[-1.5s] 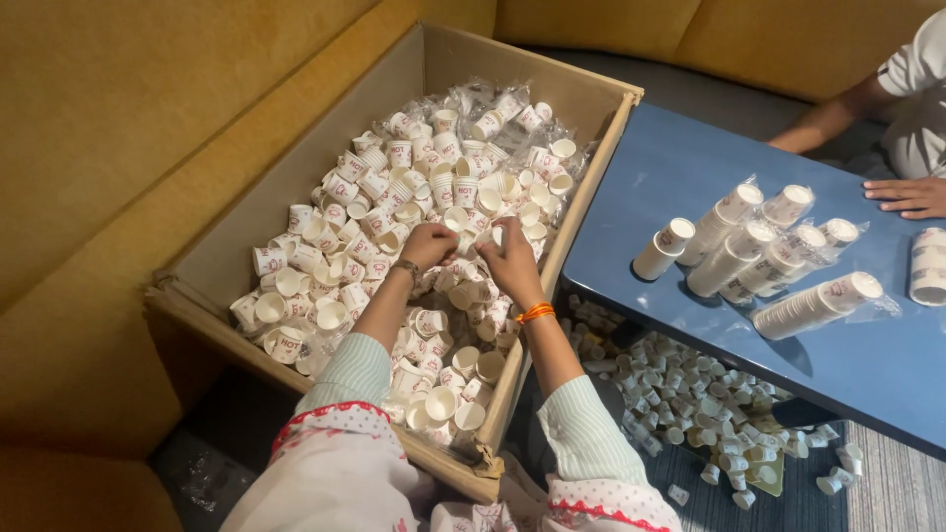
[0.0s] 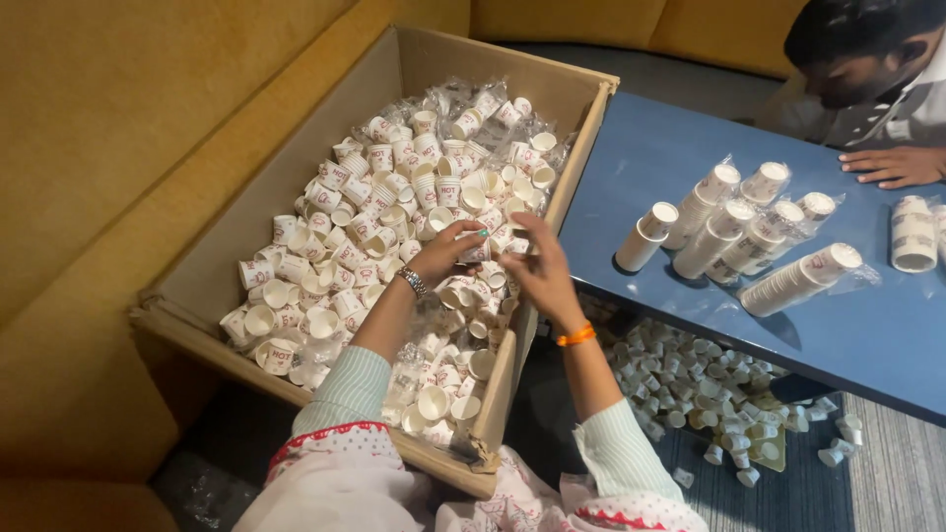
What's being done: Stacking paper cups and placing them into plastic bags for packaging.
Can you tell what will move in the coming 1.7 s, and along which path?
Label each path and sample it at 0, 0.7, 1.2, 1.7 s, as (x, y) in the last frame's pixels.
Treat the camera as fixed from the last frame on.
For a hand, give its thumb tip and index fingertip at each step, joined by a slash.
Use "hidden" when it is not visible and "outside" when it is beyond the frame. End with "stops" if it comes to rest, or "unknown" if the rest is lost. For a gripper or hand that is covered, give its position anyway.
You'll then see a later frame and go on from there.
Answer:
short stack of white paper cups: (503, 242) (461, 274) (457, 266) (457, 254)
white paper cup with red print: hidden hidden (439, 180) (439, 235)
left hand: (481, 239)/(483, 234) (421, 225)/(422, 206) (452, 190)/(429, 170) (436, 232)/(428, 248)
right hand: (504, 259)/(514, 220) (459, 286)/(456, 267) (459, 277)/(456, 263) (441, 274)/(460, 231)

